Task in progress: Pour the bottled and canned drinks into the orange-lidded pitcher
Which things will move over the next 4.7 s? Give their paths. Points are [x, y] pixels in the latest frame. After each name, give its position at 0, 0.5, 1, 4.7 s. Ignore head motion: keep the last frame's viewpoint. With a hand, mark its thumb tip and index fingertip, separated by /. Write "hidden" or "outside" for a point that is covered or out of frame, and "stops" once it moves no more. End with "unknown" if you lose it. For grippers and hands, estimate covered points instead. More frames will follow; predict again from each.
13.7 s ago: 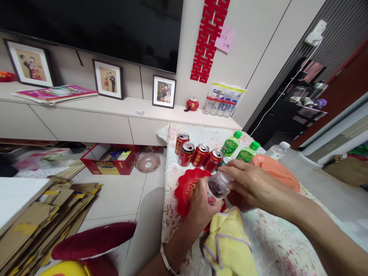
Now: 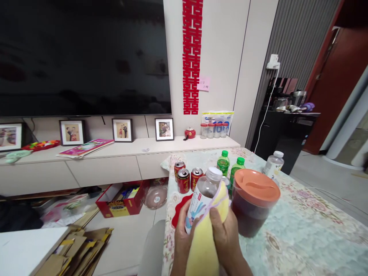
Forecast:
clear plastic bottle with white cap: [202, 201] [202, 207] [200, 192] [205, 201]
yellow cloth with purple trim: [205, 239] [215, 229] [198, 236] [214, 226]
right hand: [212, 206]/[208, 197] [223, 184]/[220, 171] [202, 201]/[205, 190] [214, 187]/[212, 181]

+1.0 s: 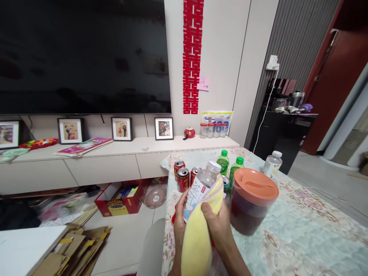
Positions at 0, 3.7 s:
clear plastic bottle with white cap: [201, 191] [205, 200]
yellow cloth with purple trim: [198, 234] [215, 224]
left hand: [195, 206]/[188, 192] [214, 224]/[206, 205]
right hand: [202, 200]/[205, 189] [214, 186]/[212, 180]

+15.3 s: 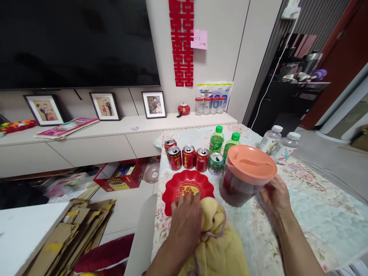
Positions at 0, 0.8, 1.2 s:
yellow cloth with purple trim: [217, 242] [226, 233] [220, 228]
left hand: [195, 208]/[199, 195] [227, 250]/[229, 245] [214, 155]/[220, 151]

